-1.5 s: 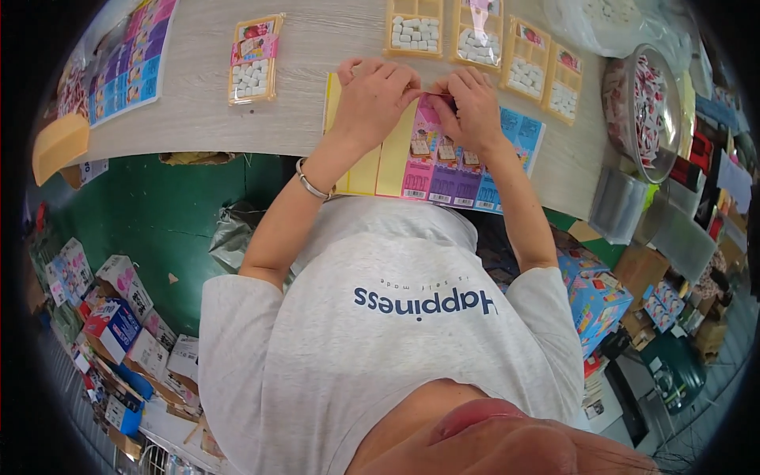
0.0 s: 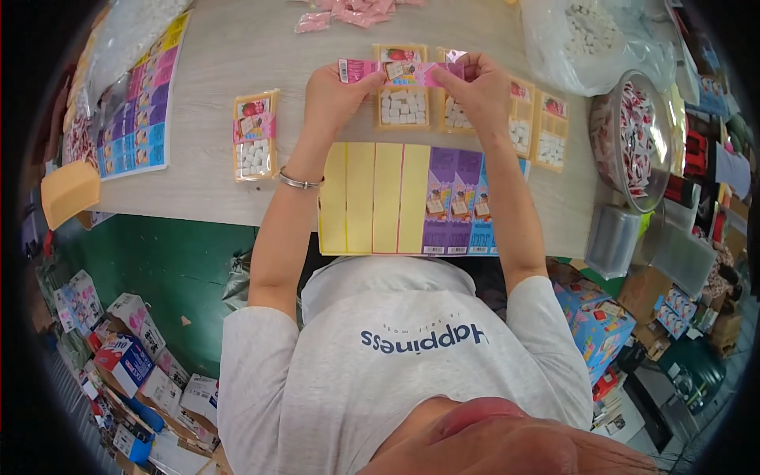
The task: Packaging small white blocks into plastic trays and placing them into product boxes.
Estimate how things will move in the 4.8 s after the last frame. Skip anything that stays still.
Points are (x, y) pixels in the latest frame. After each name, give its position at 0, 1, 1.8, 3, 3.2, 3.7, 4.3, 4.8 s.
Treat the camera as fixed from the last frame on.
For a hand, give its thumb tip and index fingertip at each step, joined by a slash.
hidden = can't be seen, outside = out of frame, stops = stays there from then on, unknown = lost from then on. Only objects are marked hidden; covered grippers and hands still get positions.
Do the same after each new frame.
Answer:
yellow tray of white blocks: (403, 88) (423, 122) (467, 181) (243, 146) stops
pink label strip: (400, 74) (421, 117) (448, 187) (240, 140) stops
purple label strip: (437, 202) (437, 202) (437, 202) (437, 202) (437, 202) (426, 208) (460, 168) (447, 79)
left hand: (383, 75)/(375, 80) (393, 118)/(394, 100) (403, 212)/(389, 198) (408, 164)/(405, 148) (422, 155)/(416, 147) (412, 146)/(407, 144) (471, 124)/(470, 65) (435, 78)/(416, 82)
right hand: (437, 69)/(451, 66) (463, 100)/(460, 88) (473, 210)/(475, 189) (436, 156)/(437, 139) (439, 160)/(440, 144) (454, 198)/(454, 192) (516, 154)/(538, 141) (479, 82)/(494, 77)

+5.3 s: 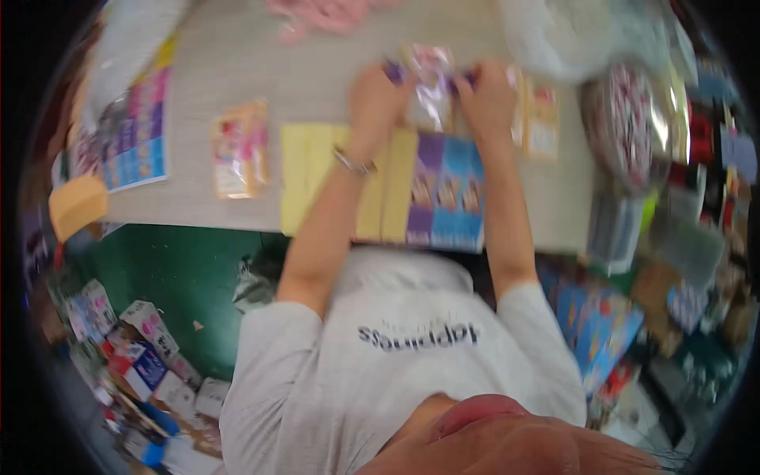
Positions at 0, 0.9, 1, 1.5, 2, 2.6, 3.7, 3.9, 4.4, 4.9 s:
yellow tray of white blocks: (429, 89) (445, 171) (454, 171) (464, 152) (365, 244) (222, 157) (238, 153) stops
yellow tray of white blocks: (514, 107) (514, 107) (514, 107) (514, 107) (514, 107) (497, 108) (428, 83) stops
purple label strip: (429, 81) (439, 177) (446, 174) (416, 183) (360, 255) (220, 148) (237, 145) stops
purple label strip: (424, 190) (424, 190) (424, 190) (424, 190) (424, 190) (424, 190) (430, 198) (437, 252) (431, 76) (429, 70)
left hand: (418, 78)/(395, 82) (418, 157)/(420, 140) (429, 162)/(425, 141) (379, 182)/(341, 150) (364, 255)/(367, 249) (213, 137)/(203, 126) (420, 144)/(414, 139) (410, 140)/(403, 136) (412, 78)/(405, 84) (408, 68)/(392, 73)
right hand: (456, 77)/(473, 74) (472, 150)/(459, 119) (487, 160)/(479, 127) (470, 160)/(469, 150) (401, 243)/(398, 230) (503, 132)/(503, 106) (442, 159)/(434, 147) (464, 307)/(471, 298) (476, 73)/(490, 73) (451, 73)/(475, 74)

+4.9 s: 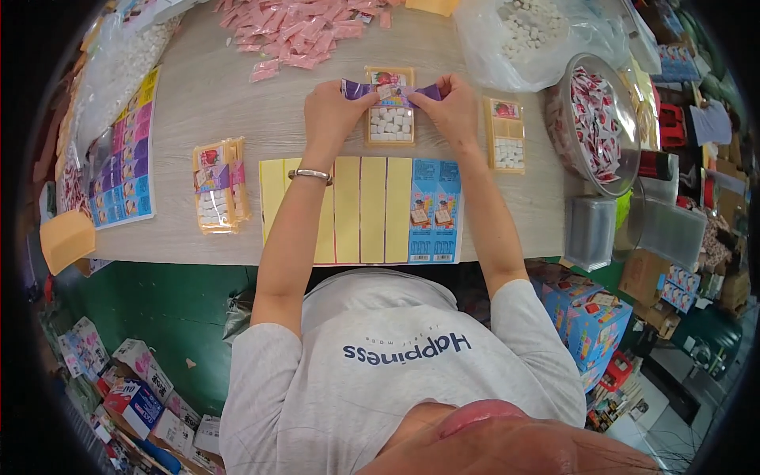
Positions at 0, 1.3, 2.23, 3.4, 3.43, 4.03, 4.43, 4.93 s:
yellow tray of white blocks: (389, 106) (422, 161) (382, 252) (215, 185) stops
purple label strip: (391, 93) (418, 157) (407, 255) (213, 175) stops
blue label strip: (422, 211) (422, 211) (422, 211) (422, 211) (422, 211) (424, 216) (489, 337) (410, 99)
left hand: (371, 93)/(356, 99) (396, 148)/(395, 121) (380, 258)/(384, 250) (407, 174)/(399, 158) (406, 172)/(399, 159) (403, 162)/(400, 159) (400, 160)/(397, 155) (394, 90)/(385, 97)
right hand: (412, 93)/(436, 92) (450, 148)/(444, 132) (407, 255)/(406, 244) (426, 175)/(418, 161) (426, 177)/(419, 163) (428, 179)/(421, 170) (535, 345)/(546, 336) (443, 99)/(457, 92)

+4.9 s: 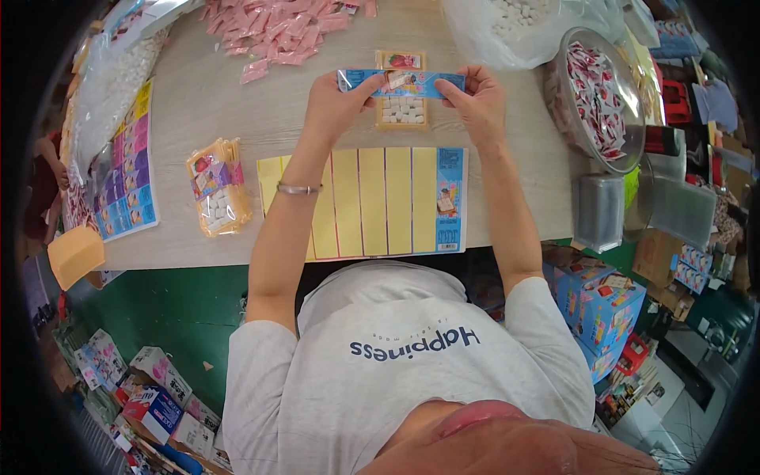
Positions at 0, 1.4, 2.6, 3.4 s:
yellow tray of white blocks: (401, 90) (440, 147) (378, 246) (219, 163)
blue label strip: (401, 84) (437, 146) (401, 235) (213, 161)
left hand: (384, 76)/(376, 85) (410, 141)/(419, 119) (375, 256)/(380, 245) (213, 167)/(205, 152)
right hand: (435, 82)/(450, 74) (452, 118)/(440, 101) (396, 237)/(393, 233) (222, 165)/(237, 165)

